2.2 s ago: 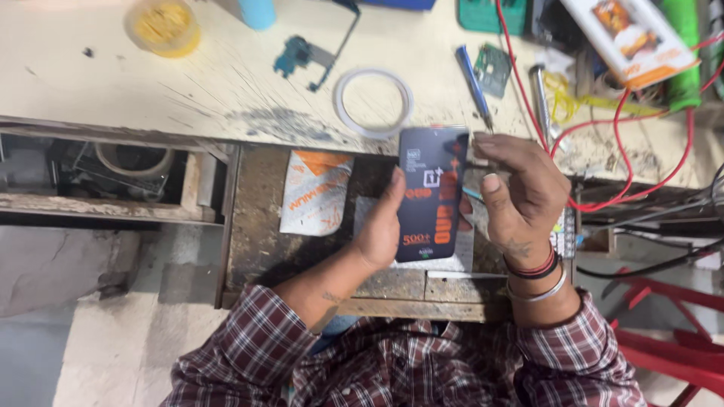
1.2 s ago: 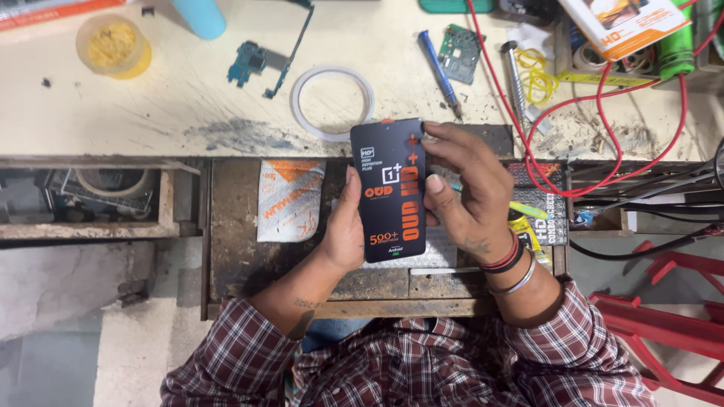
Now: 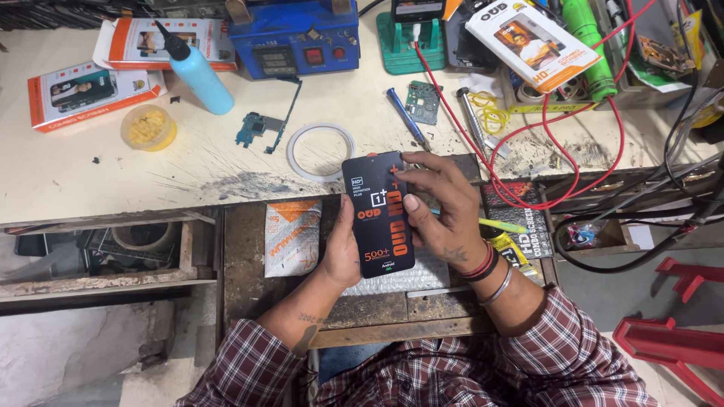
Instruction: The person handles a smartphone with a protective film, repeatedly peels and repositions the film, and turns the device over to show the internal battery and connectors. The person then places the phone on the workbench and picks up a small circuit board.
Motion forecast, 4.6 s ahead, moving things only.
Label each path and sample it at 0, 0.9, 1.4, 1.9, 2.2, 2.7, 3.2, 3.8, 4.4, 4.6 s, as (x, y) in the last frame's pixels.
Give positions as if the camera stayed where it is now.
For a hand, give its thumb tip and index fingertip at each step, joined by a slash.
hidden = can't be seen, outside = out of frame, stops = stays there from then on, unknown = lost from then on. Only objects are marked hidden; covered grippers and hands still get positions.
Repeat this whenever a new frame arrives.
right hand: (407, 196)/(403, 175) (398, 204)/(394, 181) (398, 206)/(393, 183) (398, 206)/(393, 184) (397, 207)/(393, 183) stops

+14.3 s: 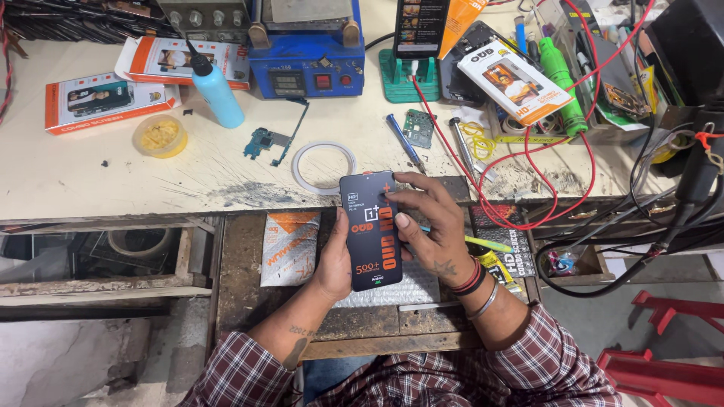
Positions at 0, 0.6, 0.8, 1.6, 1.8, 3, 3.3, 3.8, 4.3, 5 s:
right hand: (398, 215)/(392, 196) (401, 217)/(425, 166) (401, 218)/(429, 163) (401, 215)/(402, 190) (401, 214)/(400, 187) stops

